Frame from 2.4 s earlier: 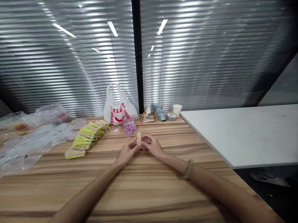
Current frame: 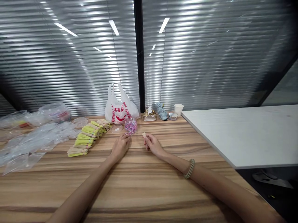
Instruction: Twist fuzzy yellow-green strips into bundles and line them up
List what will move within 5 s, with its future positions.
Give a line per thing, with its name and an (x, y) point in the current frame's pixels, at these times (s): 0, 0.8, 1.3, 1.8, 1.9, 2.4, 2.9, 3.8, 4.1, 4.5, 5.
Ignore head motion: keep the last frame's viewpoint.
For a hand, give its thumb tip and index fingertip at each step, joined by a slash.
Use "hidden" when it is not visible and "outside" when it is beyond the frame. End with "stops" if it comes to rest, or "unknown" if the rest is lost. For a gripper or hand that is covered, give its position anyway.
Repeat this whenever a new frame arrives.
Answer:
left hand: (131, 140)/(133, 140) (129, 140)/(132, 137) (131, 141)/(134, 138) (141, 143)/(142, 140) (141, 142)/(140, 140) (140, 142)/(138, 139) (140, 142)/(139, 138) (140, 142)/(139, 139) (140, 142)/(140, 142) (140, 142)/(139, 141) (140, 142)/(140, 139)
right hand: (144, 136)/(144, 140) (143, 138)/(139, 137) (143, 140)/(138, 140) (142, 140)/(138, 138) (141, 141)/(138, 139) (141, 141)/(141, 141) stops

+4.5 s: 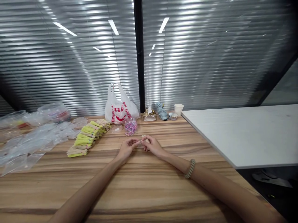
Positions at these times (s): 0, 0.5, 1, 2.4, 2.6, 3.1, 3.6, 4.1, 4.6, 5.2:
right hand: (141, 141)/(142, 142) (141, 141)/(142, 142) (141, 141)/(142, 141) (143, 137)/(140, 132) (141, 140)/(141, 130) (140, 141)/(137, 141) (140, 141)/(137, 142) (142, 139)/(139, 139) (147, 135)/(144, 135) (141, 141)/(139, 142)

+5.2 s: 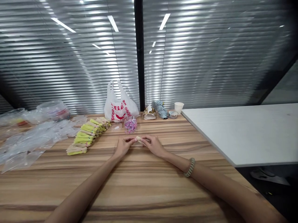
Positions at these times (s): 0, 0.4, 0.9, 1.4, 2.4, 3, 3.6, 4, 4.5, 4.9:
left hand: (137, 140)/(138, 139) (137, 140)/(138, 139) (140, 143)/(141, 140) (139, 142)/(139, 141) (141, 142)/(143, 143) (141, 140)/(141, 143) (139, 140)/(138, 144) (141, 142)/(140, 143) (142, 143)/(141, 142) (143, 146)/(140, 139)
right hand: (141, 140)/(139, 140) (141, 140)/(140, 142) (142, 142)/(140, 143) (142, 143)/(137, 140) (146, 137)/(144, 140) (146, 137)/(143, 139) (145, 143)/(142, 143) (146, 142)/(143, 141) (146, 142)/(145, 142) (146, 143)/(144, 143)

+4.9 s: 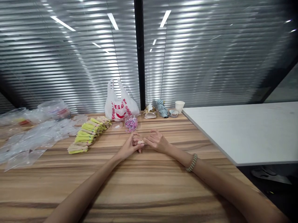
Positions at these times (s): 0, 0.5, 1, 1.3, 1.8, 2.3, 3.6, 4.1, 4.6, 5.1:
bundle of pale wooden sticks: (142, 142) (142, 140) (139, 139) (139, 139) (139, 137) (138, 138) (139, 141) stops
left hand: (143, 144)/(140, 137) (141, 144)/(140, 134) (139, 138)/(140, 139) (137, 137)/(137, 140) (138, 138)/(137, 136) (136, 138)/(139, 137) (112, 130)/(115, 128) (85, 137)/(92, 132) (86, 138)/(92, 133) (89, 135)/(93, 130)
right hand: (146, 142)/(144, 141) (146, 140)/(142, 139) (145, 139)/(139, 134) (145, 139)/(139, 133) (145, 138)/(140, 133) (146, 139)/(140, 134) (139, 146)/(137, 141) (140, 147)/(137, 144) stops

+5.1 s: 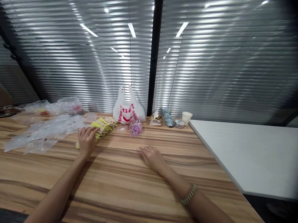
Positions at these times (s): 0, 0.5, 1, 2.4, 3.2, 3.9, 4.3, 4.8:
left hand: (97, 134)/(102, 130) (145, 147)/(145, 144) (145, 148)/(145, 144) (146, 149)/(146, 146) stops
right hand: (143, 154)/(140, 150) (145, 145)/(142, 146) (148, 145)/(145, 144) (147, 146)/(144, 146) stops

